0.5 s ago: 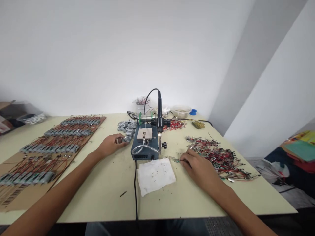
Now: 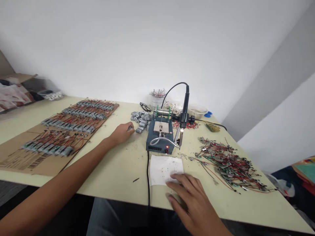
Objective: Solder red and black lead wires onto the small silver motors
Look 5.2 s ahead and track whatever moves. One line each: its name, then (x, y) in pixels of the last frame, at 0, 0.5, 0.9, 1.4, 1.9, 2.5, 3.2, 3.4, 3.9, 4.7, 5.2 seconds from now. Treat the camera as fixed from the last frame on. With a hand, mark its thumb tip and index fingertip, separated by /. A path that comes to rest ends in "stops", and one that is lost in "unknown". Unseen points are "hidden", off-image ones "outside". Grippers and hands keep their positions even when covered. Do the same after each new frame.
small silver motor: (130, 128) (130, 128) (131, 128) (132, 127) (131, 123) (130, 123) hidden hidden hidden (171, 158) (171, 158)
red lead wire with metal tab: hidden hidden hidden hidden (191, 114) (215, 113) (223, 114) (218, 113) (189, 141) (181, 158) (181, 157)
left hand: (136, 132)/(134, 130) (135, 131)/(133, 129) (135, 128)/(133, 124) (136, 129)/(134, 128) (134, 125)/(134, 123) (134, 123)/(130, 124) unknown
right hand: (170, 197)/(164, 184) (154, 204)/(145, 187) (191, 167)/(185, 167) (186, 124)/(187, 122) (190, 114)/(191, 113) (215, 110)/(214, 111) (223, 115)/(221, 118) (219, 112)/(216, 117) (191, 137)/(193, 145) (181, 156)/(182, 161) (180, 154)/(182, 159)

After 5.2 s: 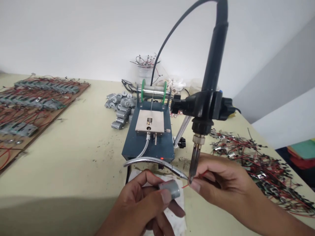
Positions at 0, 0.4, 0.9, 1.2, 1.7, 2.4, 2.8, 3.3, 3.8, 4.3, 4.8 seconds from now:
small silver motor: (170, 190) (171, 186) (175, 183) (175, 183) (175, 186) stops
red lead wire with metal tab: (188, 186) (190, 182) (203, 175) (203, 174) (204, 177) (201, 178) (204, 178) stops
left hand: (178, 185)/(166, 192) (178, 185)/(169, 193) (174, 177)/(176, 187) (171, 179)/(175, 187) (170, 184)/(170, 190) (175, 181)/(173, 191) (175, 185)/(167, 190) (174, 186)/(167, 192) (174, 182)/(168, 191) (174, 182)/(169, 191) (175, 182)/(173, 191)
right hand: (187, 179)/(190, 188) (189, 178)/(195, 189) (194, 172)/(200, 182) (194, 174)/(201, 184) (193, 176)/(200, 185) (194, 176)/(202, 184) (195, 177)/(203, 186) stops

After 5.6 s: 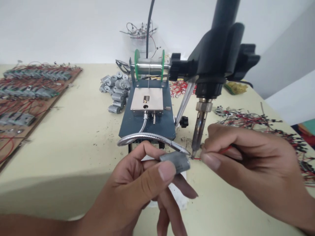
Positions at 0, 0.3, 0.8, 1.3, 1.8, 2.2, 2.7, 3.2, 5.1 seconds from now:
small silver motor: (175, 162) (174, 162) (176, 162) (176, 163) (175, 163) (175, 162) (177, 185) outside hidden
red lead wire with metal tab: (209, 155) (209, 154) (209, 154) (209, 155) (209, 155) (210, 155) (203, 169) outside hidden
black and red wire harness with small green board: hidden hidden hidden hidden hidden hidden (220, 148) (211, 152) (294, 74)
left hand: (172, 158)/(169, 164) (172, 159)/(169, 167) (173, 153)/(169, 168) (175, 145)/(177, 157) (177, 160)/(167, 168) (178, 157)/(169, 166) (184, 182)/(170, 195) outside/(180, 225) unknown
right hand: (198, 154)/(208, 165) (196, 154)/(204, 164) (197, 155)/(209, 164) (196, 158)/(206, 164) (195, 162)/(206, 166) (194, 157)/(204, 162) (245, 107)/(247, 121) (214, 154)/(217, 154) (268, 89)/(254, 107)

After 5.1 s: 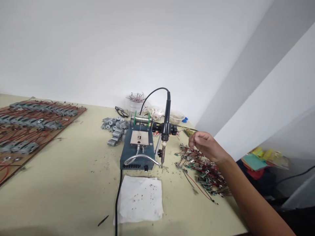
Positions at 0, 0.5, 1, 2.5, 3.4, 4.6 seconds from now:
small silver motor: hidden hidden (163, 223) (154, 180) (154, 179) (154, 169)
red lead wire with metal tab: hidden hidden outside (164, 177) (163, 175) (164, 165)
black and red wire harness with small green board: (193, 133) (197, 131) (199, 138) (178, 175) (176, 172) (174, 161)
right hand: (191, 137)/(191, 145) (198, 129)/(197, 133) (202, 139)/(201, 143) (167, 180)/(169, 180) (165, 177)/(168, 179) (164, 169)/(169, 170)

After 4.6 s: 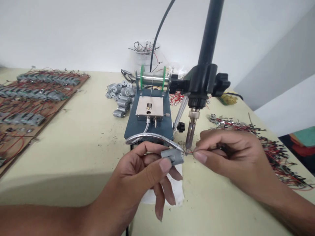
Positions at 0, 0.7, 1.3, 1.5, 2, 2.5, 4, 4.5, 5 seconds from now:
small silver motor: (172, 157) (172, 157) (172, 157) (172, 158) (173, 157) (172, 157) (173, 157) (173, 158) (173, 182)
red lead wire with metal tab: (190, 152) (190, 153) (190, 153) (190, 153) (191, 154) (190, 153) hidden hidden (204, 181)
black and red wire harness with small green board: (214, 148) (213, 149) (214, 150) (214, 151) (215, 150) (214, 148) (213, 149) (214, 150) (208, 155)
left hand: (175, 155)/(170, 157) (174, 154)/(170, 163) (174, 154)/(170, 163) (173, 154)/(169, 163) (173, 152)/(170, 162) (173, 153)/(169, 162) (173, 152)/(169, 165) (173, 156)/(168, 166) (174, 171)/(171, 195)
right hand: (190, 155)/(198, 159) (192, 155)/(200, 160) (190, 152)/(198, 158) (191, 152)/(200, 159) (191, 154)/(201, 159) (191, 154)/(200, 160) (189, 157)/(199, 158) (189, 160)/(201, 160) (202, 167)/(198, 155)

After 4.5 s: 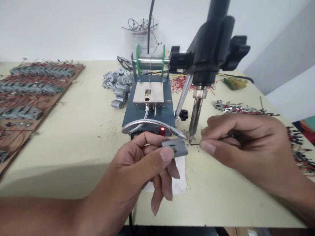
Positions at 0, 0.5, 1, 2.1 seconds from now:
small silver motor: (175, 147) (176, 173) hidden outside
red lead wire with metal tab: hidden (210, 171) hidden outside
black and red wire harness with small green board: (224, 137) (216, 143) (211, 166) outside
left hand: (176, 144)/(170, 155) (177, 161)/(173, 186) unknown
right hand: (193, 149)/(208, 148) (209, 156)/(204, 143) (213, 165)/(208, 167) unknown

